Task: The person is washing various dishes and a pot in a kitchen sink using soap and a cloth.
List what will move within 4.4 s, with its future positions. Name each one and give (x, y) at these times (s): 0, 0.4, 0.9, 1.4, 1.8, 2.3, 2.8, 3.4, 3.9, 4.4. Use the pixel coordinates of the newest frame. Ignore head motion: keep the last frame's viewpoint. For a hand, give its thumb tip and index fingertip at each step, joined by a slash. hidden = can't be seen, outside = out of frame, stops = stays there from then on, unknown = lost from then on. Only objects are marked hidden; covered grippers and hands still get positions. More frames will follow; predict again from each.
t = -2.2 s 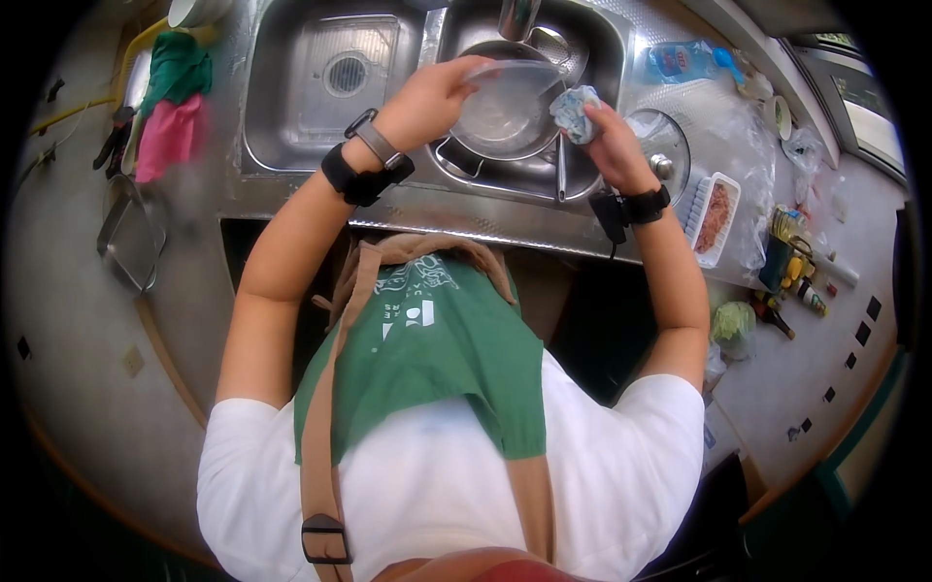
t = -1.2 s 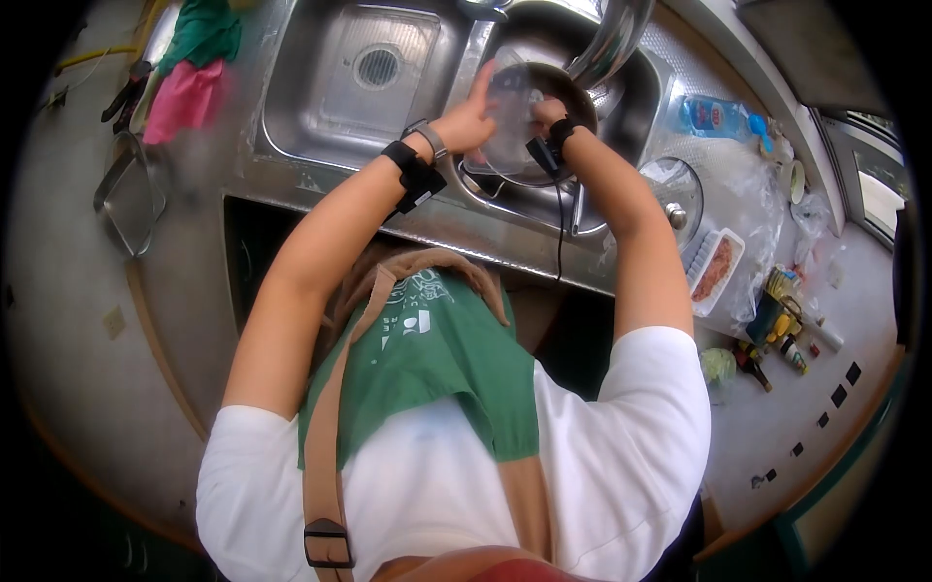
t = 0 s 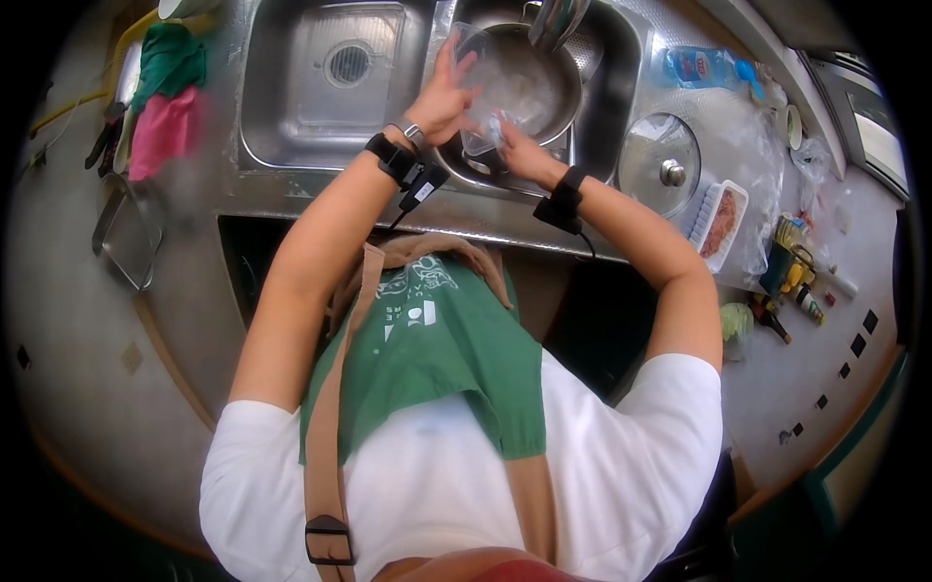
clear shallow plastic container: (498, 90) (478, 81) (478, 89) (471, 88) (483, 94) (475, 99) (343, 75) (341, 65) (340, 69) (345, 57)
light blue dishcloth: (491, 132) (470, 117) (493, 66) (466, 52) (477, 45) (487, 77) (535, 82) (533, 108) stops
left hand: (475, 96)/(458, 33) (462, 54)/(455, 34) (466, 96)/(453, 42) (469, 63)/(464, 46) (471, 96)/(462, 47) (455, 116)/(446, 49) (290, 99)/(278, 78) (338, 81)/(322, 87) (344, 116)/(326, 91) (317, 97)/(319, 96)
right hand: (505, 137)/(500, 106) (468, 134)/(465, 95) (485, 69)/(485, 68) (472, 52)/(473, 42) (460, 46)/(462, 35) (490, 83)/(481, 67) (542, 87)/(533, 74) (536, 105)/(530, 93) stops

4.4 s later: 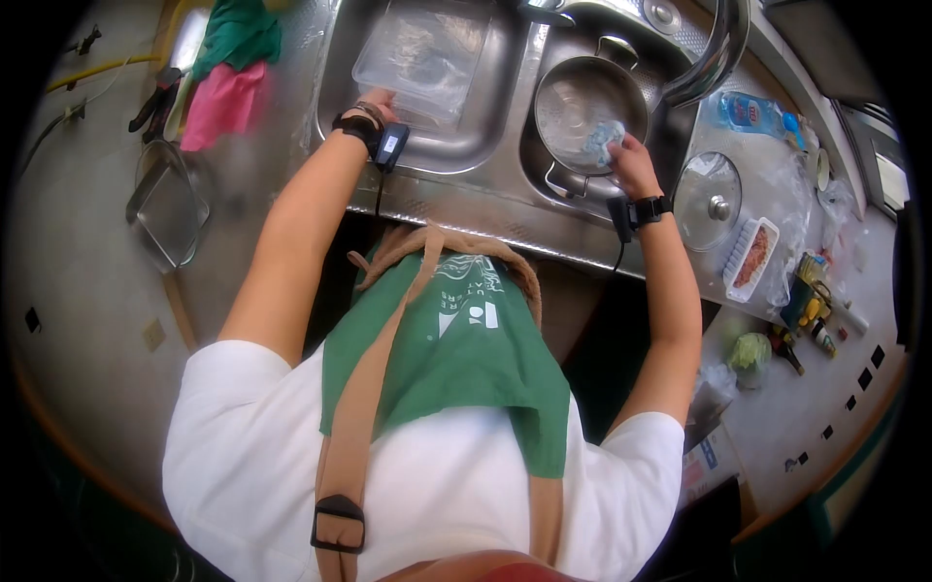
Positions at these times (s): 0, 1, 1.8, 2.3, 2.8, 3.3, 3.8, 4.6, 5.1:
clear shallow plastic container: (422, 61) (519, 139) (563, 130) (557, 136) (562, 138) (570, 139) (580, 139) (569, 133) (571, 134)
light blue dishcloth: (603, 140) (615, 126) (530, 92) (532, 112) (554, 90) (567, 106) (538, 109) (579, 140) (577, 156)
left hand: (391, 97)/(392, 96) (459, 131)/(455, 106) (515, 134)/(510, 86) (518, 146)/(516, 98) (529, 133)/(531, 91) (529, 127)/(533, 85) (538, 139)/(538, 87) (530, 129)/(530, 80) (532, 121)/(525, 76)
right hand: (604, 137)/(601, 127) (629, 116)/(627, 116) (534, 94)/(543, 75) (540, 108)/(544, 93) (565, 98)/(558, 92) (571, 103)/(571, 101) (543, 125)/(533, 103) (577, 147)/(574, 129) (583, 163)/(572, 143)

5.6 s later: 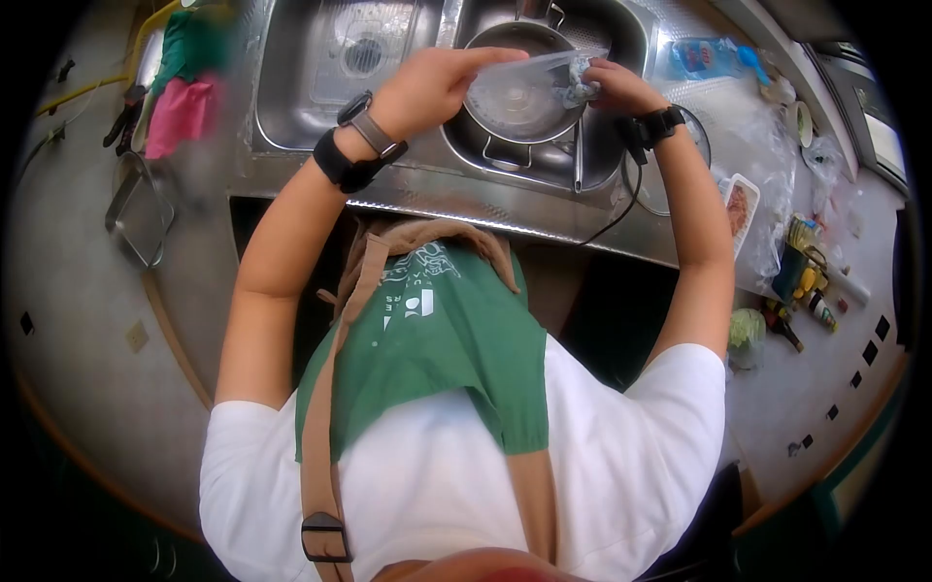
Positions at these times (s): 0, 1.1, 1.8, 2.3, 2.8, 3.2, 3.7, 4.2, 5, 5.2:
clear shallow plastic container: (530, 90) (501, 84) (497, 93) (496, 83) (496, 84) (480, 82) (489, 76) (490, 91) (486, 85) (476, 73)
light blue dishcloth: (578, 83) (506, 54) (490, 51) (518, 114) (471, 113) (474, 59) (474, 61) (474, 34) (516, 104) (485, 106)
left hand: (465, 69)/(510, 46) (480, 84)/(467, 33) (473, 94)/(468, 36) (476, 84)/(468, 27) (469, 43)/(462, 27) (470, 83)/(460, 36) (476, 90)/(465, 31) (474, 99)/(467, 38) (484, 87)/(457, 34) (479, 68)/(462, 22)
right hand: (581, 74)/(573, 70) (507, 55)/(512, 45) (489, 54)/(486, 40) (513, 113)/(507, 104) (479, 118)/(471, 94) (482, 75)/(483, 45) (482, 71)/(477, 54) (475, 37)/(476, 31) (518, 111)/(519, 112) (483, 116)/(483, 107)

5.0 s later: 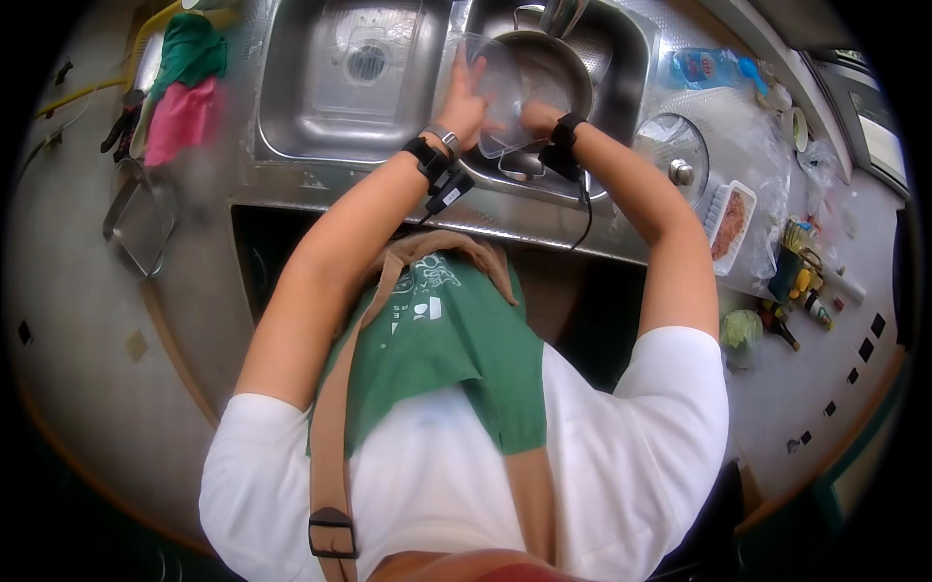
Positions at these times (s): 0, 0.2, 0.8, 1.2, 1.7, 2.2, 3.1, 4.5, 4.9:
clear shallow plastic container: (495, 96) (487, 83) (303, 86) (272, 102) (264, 103) (263, 98) (276, 97) (322, 98) (322, 98)
light blue dishcloth: (520, 113) (492, 117) (517, 96) stops
clear ribbed plastic tray: (370, 61) (370, 61) (370, 61) (370, 61) (368, 51) (367, 54) (322, 51) (297, 53) (310, 51)
left hand: (493, 98)/(467, 44) (488, 79)/(471, 33) (263, 87)/(252, 78) (239, 106)/(229, 92) (227, 108)/(220, 96) (226, 99)/(220, 89) (255, 86)/(238, 56) (251, 78)/(218, 51) (250, 62)/(252, 32)
right hand: (522, 120)/(523, 121) (492, 127)/(490, 117) (506, 69)/(520, 49) (399, 17)/(405, 8) (392, 24)/(393, 8) (382, 20)/(390, 16) (282, 105)/(297, 81) (342, 56)/(345, 56) (389, 74)/(399, 66)

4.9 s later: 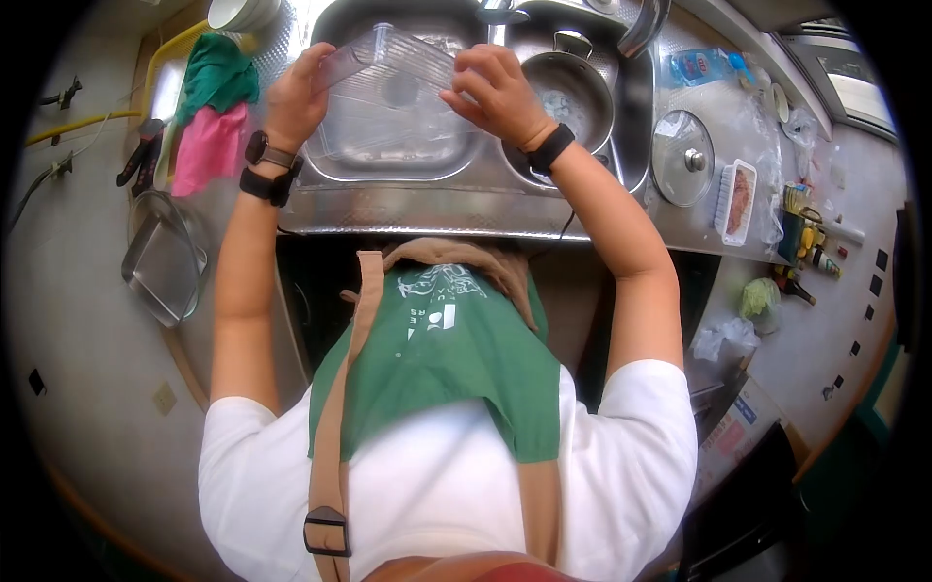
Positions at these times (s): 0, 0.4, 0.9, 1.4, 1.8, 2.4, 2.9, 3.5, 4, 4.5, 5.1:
light blue dishcloth: (561, 109) (537, 105) (544, 119) (566, 74) (524, 57) (484, 48) (482, 141) (563, 107) (503, 54) (585, 35) (597, 67)
clear ribbed plastic tray: (390, 61) (365, 71) (465, 107) (553, 107) (537, 96) (537, 93) (539, 101) (539, 104) (530, 95) (572, 84) (574, 100)
left hand: (313, 74)/(319, 42) (277, 106)/(263, 79) (384, 147)/(357, 115) (507, 112)/(467, 65) (493, 111)/(463, 51) (492, 107)/(464, 43) (493, 103)/(469, 40) (492, 109)/(462, 44) (486, 107)/(452, 46) (502, 92)/(513, 26) (518, 116)/(562, 92)
right hand: (470, 85)/(482, 78) (543, 129)/(528, 114) (558, 123)/(545, 110) (573, 88)/(567, 81) (528, 65)/(524, 63) (481, 64)/(471, 56) (497, 132)/(479, 126) (557, 135)/(547, 130) (523, 63)/(521, 51) (598, 25)/(597, 18) (615, 63)/(604, 56)

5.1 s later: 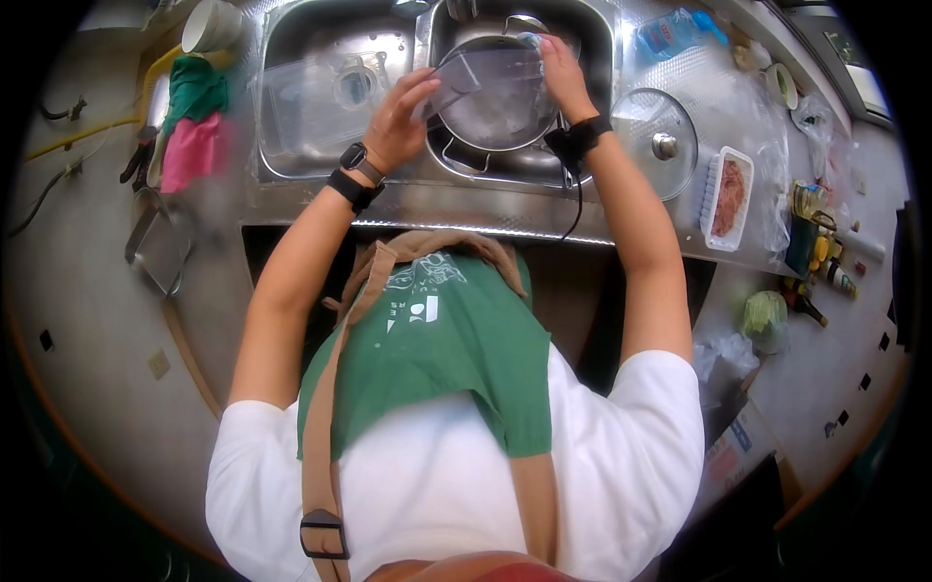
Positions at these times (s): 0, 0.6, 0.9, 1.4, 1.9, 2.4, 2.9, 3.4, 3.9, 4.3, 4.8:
light blue dishcloth: (536, 45) (531, 44) (553, 41) (576, 53) (451, 69) (503, 51) (437, 25) (409, 21) (519, 37) (503, 102) (475, 125)
clear ribbed plastic tray: (485, 81) (482, 83) (491, 68) (472, 78) (438, 102) (446, 103) (429, 104) (451, 92) (443, 92) (438, 103) (486, 93)
left hand: (411, 107)/(435, 76) (415, 105)/(436, 84) (423, 109)/(409, 66) (366, 84)/(386, 78) (369, 62)/(381, 75) (363, 56)/(380, 82) (358, 58)/(372, 87) (385, 63)/(394, 79) (376, 108)/(385, 114) (380, 118)/(391, 121) (479, 174)/(447, 147)
right hand: (546, 37)/(538, 32) (550, 37)/(542, 37) (566, 34)/(559, 43) (591, 45)/(584, 49) (458, 76)/(444, 50) (486, 57)/(494, 40) (459, 31)/(463, 30) (440, 22)/(439, 28) (515, 19)/(494, 24) (497, 91)/(495, 92) (505, 95)/(471, 98)

